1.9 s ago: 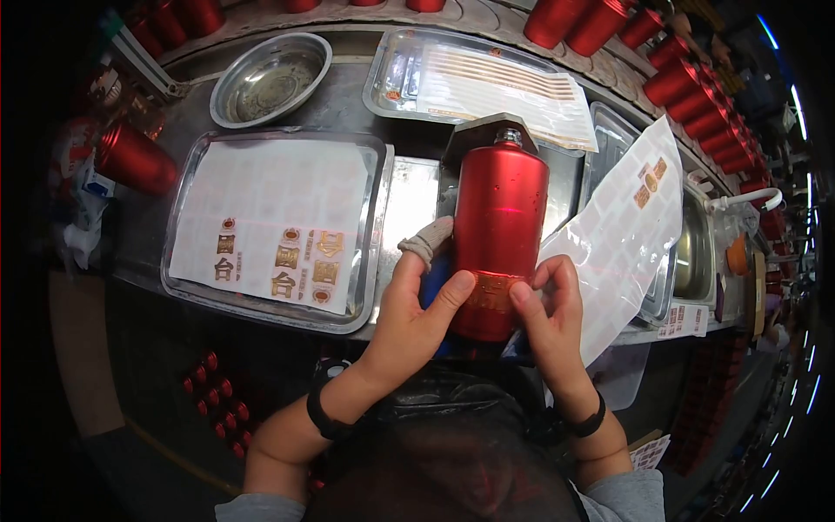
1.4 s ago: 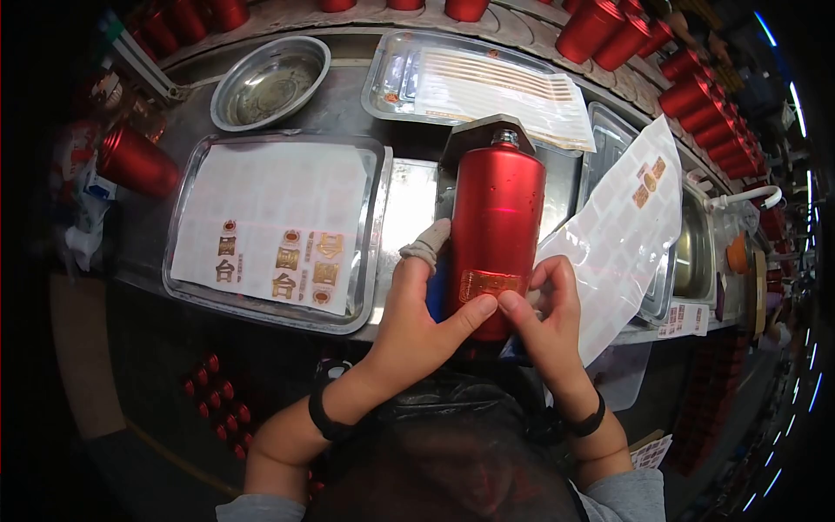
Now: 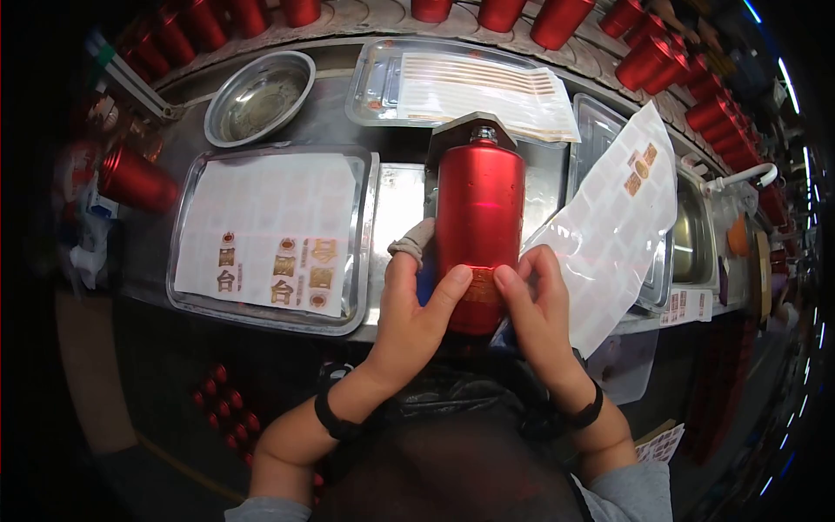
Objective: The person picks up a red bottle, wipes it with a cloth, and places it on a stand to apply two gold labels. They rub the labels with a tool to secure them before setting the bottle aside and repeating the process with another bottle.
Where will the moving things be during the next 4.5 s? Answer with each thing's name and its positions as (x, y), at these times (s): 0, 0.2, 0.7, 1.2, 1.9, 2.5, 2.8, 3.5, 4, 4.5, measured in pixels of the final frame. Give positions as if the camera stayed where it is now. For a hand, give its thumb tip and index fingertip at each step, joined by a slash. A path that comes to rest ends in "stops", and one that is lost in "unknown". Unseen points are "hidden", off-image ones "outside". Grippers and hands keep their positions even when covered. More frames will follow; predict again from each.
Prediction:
dark blue scraper card: (504, 334) (518, 335) (519, 335) hidden hidden (538, 326) (548, 281) (510, 339) stops
left hand: (465, 270)/(433, 227) (475, 287)/(433, 228) (489, 292)/(446, 225) (483, 280)/(445, 222) (476, 288)/(441, 226) (434, 264)/(431, 229) (447, 271)/(434, 229) (465, 286)/(425, 230) (448, 276)/(427, 231) (468, 268)/(435, 241)
right hand: (499, 268)/(521, 277) (505, 272)/(523, 279) (502, 279)/(523, 277) (505, 274)/(522, 278) (511, 292)/(523, 282) (519, 267)/(527, 278) (557, 265)/(557, 244) (494, 277)/(522, 275) (484, 278)/(520, 274) (500, 269)/(521, 276)

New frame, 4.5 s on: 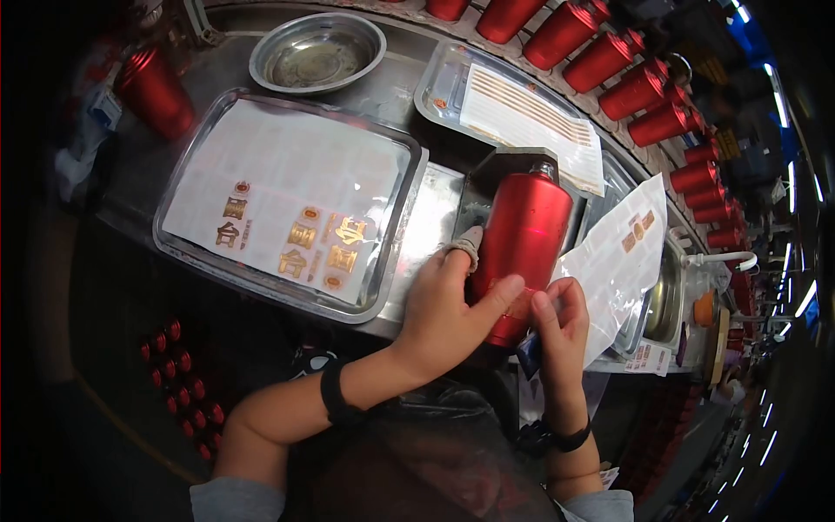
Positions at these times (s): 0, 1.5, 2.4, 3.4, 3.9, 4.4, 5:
dark blue scraper card: (528, 354) (575, 305) (566, 304) (560, 324) (566, 333) (561, 328) (564, 326)
left hand: (513, 286)/(479, 253) (494, 283)/(485, 241) (479, 339)/(490, 278) (486, 333)/(531, 284) (493, 335)/(541, 300) (485, 331)/(531, 315) (461, 331)/(505, 295)
right hand: (536, 292)/(547, 302) (584, 295)/(609, 277) (564, 289)/(581, 282) (550, 327)/(569, 319) (556, 332)/(571, 328) (550, 328)/(568, 325) (551, 327)/(573, 322)

